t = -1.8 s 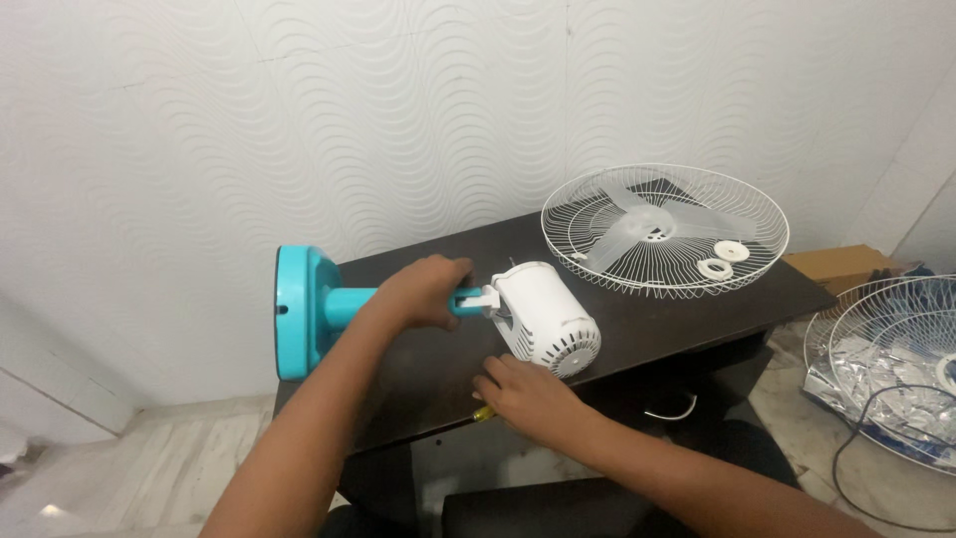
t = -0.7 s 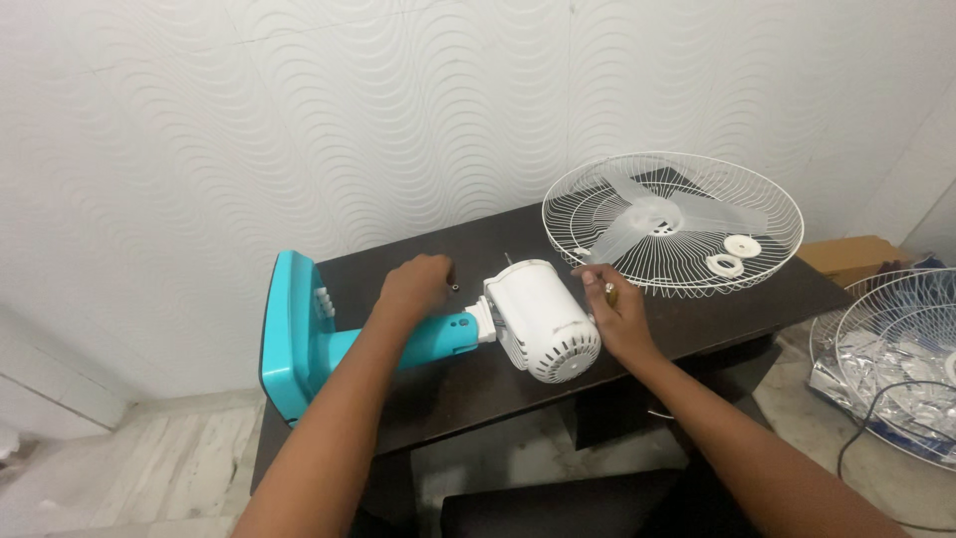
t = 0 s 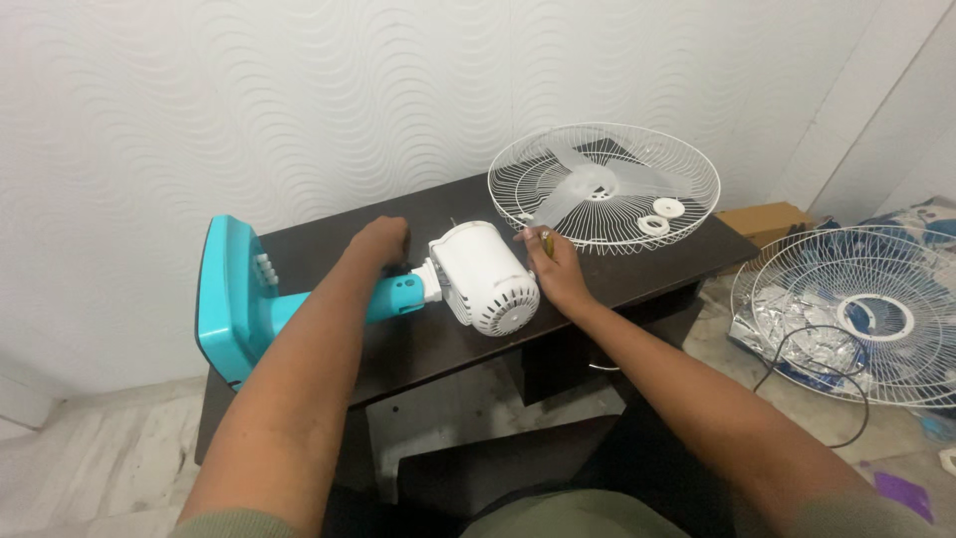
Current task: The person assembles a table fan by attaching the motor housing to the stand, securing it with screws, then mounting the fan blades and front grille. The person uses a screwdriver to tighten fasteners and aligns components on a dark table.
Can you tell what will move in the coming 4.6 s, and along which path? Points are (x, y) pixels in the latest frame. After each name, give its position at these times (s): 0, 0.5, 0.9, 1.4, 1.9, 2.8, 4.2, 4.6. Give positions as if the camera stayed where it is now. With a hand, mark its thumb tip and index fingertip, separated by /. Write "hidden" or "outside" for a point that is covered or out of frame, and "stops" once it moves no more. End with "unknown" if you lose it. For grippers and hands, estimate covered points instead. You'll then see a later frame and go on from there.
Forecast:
teal fan stand with white motor housing: (382, 297) (382, 297) (382, 297) (382, 297) (382, 297) (387, 277) (389, 262) (387, 263)
yellow-handled screwdriver: (547, 247) (539, 240) (524, 264) (523, 279) stops
small metal nut: (393, 239) (383, 226) (396, 287) (417, 319) hidden hidden hidden hidden
metal screw: (521, 235) hidden hidden hidden (427, 321) hidden (424, 266) (420, 267)
left hand: (396, 261)/(401, 254) (380, 230)/(375, 228) (394, 287)/(385, 282) (422, 326)/(419, 319) (420, 330)/(407, 315) (402, 296)/(407, 260) (410, 273)/(411, 241) (408, 274)/(412, 242)
right hand: (527, 234)/(516, 246) (520, 252)/(540, 227) (540, 278)/(537, 268) (429, 331)/(418, 311) (444, 333)/(444, 326) (442, 315)/(438, 307) (426, 275)/(433, 268) (424, 276)/(429, 268)

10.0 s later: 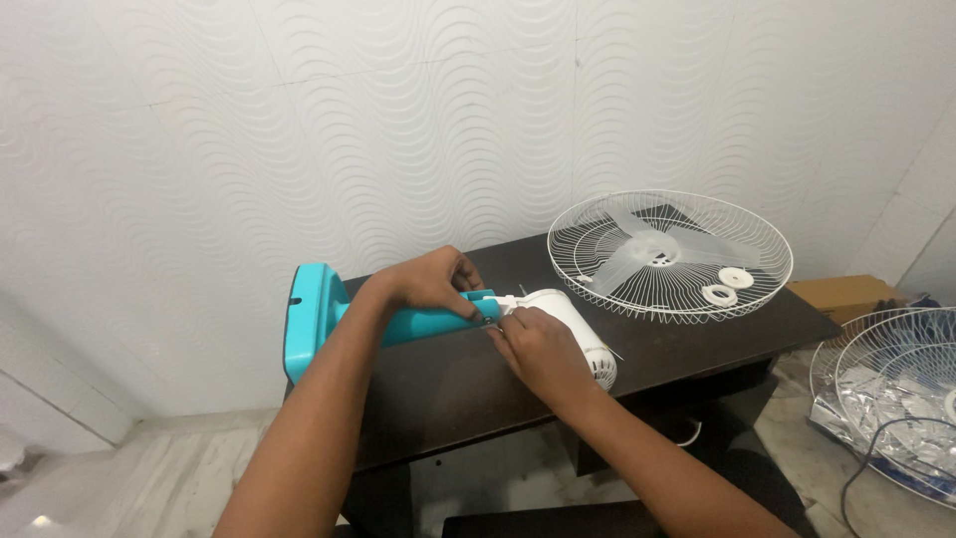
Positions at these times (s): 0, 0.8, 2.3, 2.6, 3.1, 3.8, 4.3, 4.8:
teal fan stand with white motor housing: (456, 312) (456, 312) (455, 314) (452, 313) (453, 315) (454, 317) (447, 348) (449, 362)
yellow-handled screwdriver: (615, 354) (615, 354) (615, 354) (615, 354) (615, 354) (615, 354) (607, 345) (599, 338)
left hand: (469, 319)/(474, 296) (467, 319)/(475, 298) (469, 320)/(475, 301) (467, 318)/(472, 293) (468, 321)/(474, 301) (466, 324)/(470, 301) (465, 369)/(468, 332) (460, 361)/(466, 348)
right hand: (490, 334)/(505, 332) (489, 338)/(498, 323) (486, 336)/(500, 329) (486, 338)/(494, 329) (483, 340)/(488, 328) (483, 342)/(488, 331) (558, 313)/(571, 304) (596, 327)/(601, 318)

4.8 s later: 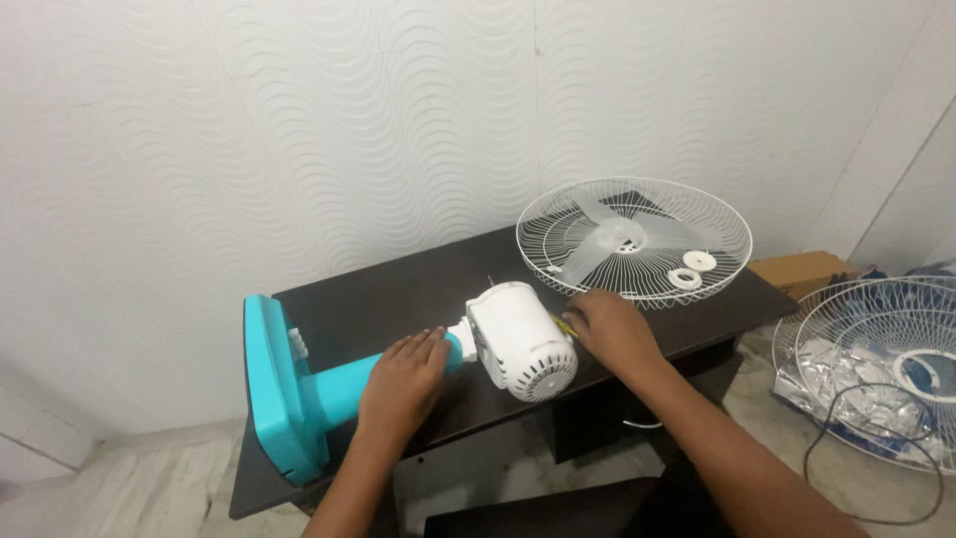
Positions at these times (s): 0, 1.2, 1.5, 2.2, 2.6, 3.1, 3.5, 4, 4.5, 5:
yellow-handled screwdriver: (569, 329) (445, 300) (444, 308) (448, 314) (448, 314) (448, 317) (446, 317) (445, 318) (458, 313) (452, 315)
left hand: (433, 361)/(437, 348) (436, 386)/(422, 353) (441, 385)/(423, 349) (440, 387)/(421, 364) (442, 384)/(423, 361) (441, 385)/(420, 361) (441, 384)/(423, 358) (444, 386)/(432, 349) (464, 335)/(450, 310) (451, 316)/(459, 305)
right hand: (566, 318)/(570, 309) (455, 326)/(433, 260) (446, 329)/(431, 276) (450, 298)/(437, 279) (448, 290)/(427, 276) (445, 305)/(435, 285) (449, 297)/(435, 283) (445, 296)/(427, 282) (445, 311)/(475, 294) (451, 304)/(442, 288)

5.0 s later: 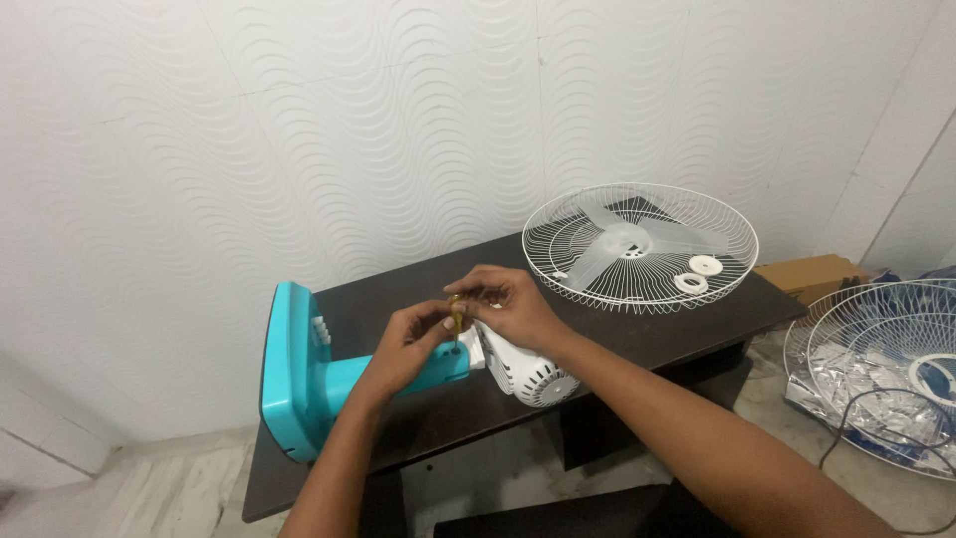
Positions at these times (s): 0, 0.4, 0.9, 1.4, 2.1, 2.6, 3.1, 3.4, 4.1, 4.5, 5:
left hand: (457, 321)/(464, 310) (456, 315)/(454, 290) (467, 317)/(461, 305) (471, 314)/(453, 309) (458, 321)/(461, 304) (469, 326)/(454, 309) (465, 319)/(457, 313) (464, 323)/(458, 311) (464, 332)/(469, 321) (471, 325)/(462, 313) (457, 318)/(450, 309)
right hand: (456, 309)/(448, 294) (462, 304)/(448, 289) (457, 305)/(444, 286) (455, 306)/(450, 293) (458, 303)/(446, 299) (455, 303)/(449, 299) (451, 304)/(453, 299) (450, 309)/(455, 302) (446, 316)/(472, 307) (448, 316)/(473, 307) (449, 315)/(433, 295)

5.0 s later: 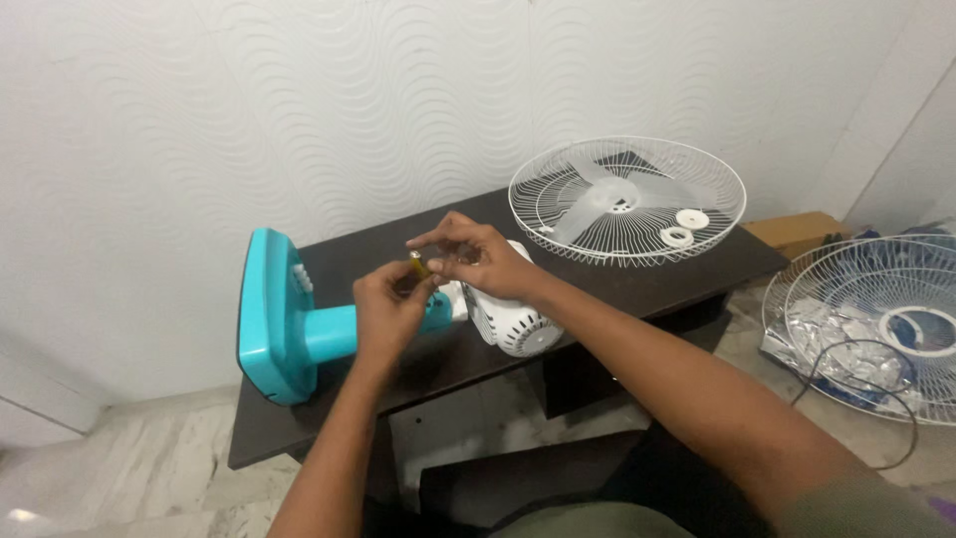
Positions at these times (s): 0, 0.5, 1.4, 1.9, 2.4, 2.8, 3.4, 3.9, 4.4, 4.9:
teal fan stand with white motor housing: (409, 317) (407, 319) (408, 314) (409, 308) (408, 304) (399, 291) stops
yellow-handled screwdriver: (423, 276) (474, 236) (558, 295) (560, 298) (555, 291) (559, 302) (571, 300) (547, 304) (546, 293) (544, 292)
left hand: (437, 274)/(430, 265) (454, 343)/(428, 281) (419, 330)/(412, 293) (426, 320)/(433, 285) (426, 316)/(432, 282) (428, 316)/(427, 276) (425, 313)/(409, 265) (416, 300)/(410, 268) (430, 316)/(411, 272) (427, 314)/(412, 269)
right hand: (429, 270)/(412, 250) (482, 202)/(475, 204) (533, 305)/(536, 271) (534, 303)/(536, 269) (538, 289)/(536, 273) (533, 312)/(533, 290) (538, 301)/(550, 325) (522, 303)/(541, 284) (513, 294)/(535, 264) (509, 300)/(533, 274)

